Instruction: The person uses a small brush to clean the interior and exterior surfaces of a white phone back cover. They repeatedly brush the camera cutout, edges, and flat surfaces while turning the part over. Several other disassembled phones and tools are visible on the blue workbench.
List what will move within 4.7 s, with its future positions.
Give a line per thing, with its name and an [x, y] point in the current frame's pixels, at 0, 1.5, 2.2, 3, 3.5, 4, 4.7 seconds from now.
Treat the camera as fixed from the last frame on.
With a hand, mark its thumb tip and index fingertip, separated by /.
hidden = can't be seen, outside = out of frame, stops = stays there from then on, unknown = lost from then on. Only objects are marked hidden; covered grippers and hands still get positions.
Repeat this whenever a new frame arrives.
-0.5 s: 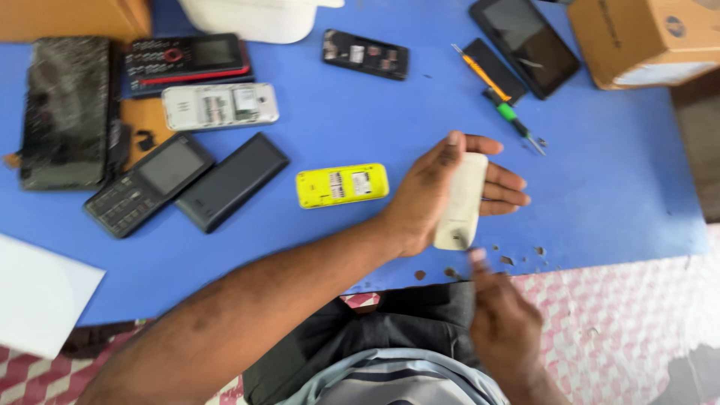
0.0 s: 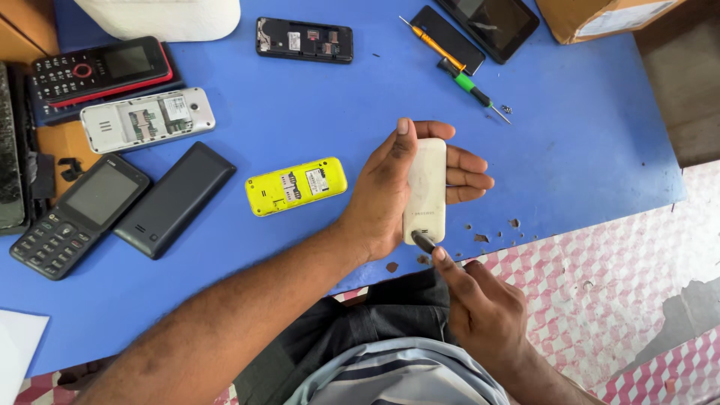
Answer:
white phone back cover: [425, 191] [415, 187] [409, 185] [408, 186] [415, 190] [443, 188] [449, 196]
small dark cleaning brush: [431, 249] [443, 235] [429, 238] [435, 231] [510, 196] [498, 220] [488, 215]
left hand: [400, 119]/[450, 135] [391, 121]/[436, 134] [380, 120]/[421, 134] [376, 123]/[409, 140] [369, 114]/[393, 137] [453, 163]/[442, 165] [449, 164]/[446, 168]
right hand: [473, 281]/[452, 241] [465, 272]/[451, 240] [457, 270]/[445, 233] [454, 269]/[446, 234] [510, 239]/[513, 201] [506, 255]/[514, 221] [505, 260]/[495, 227]

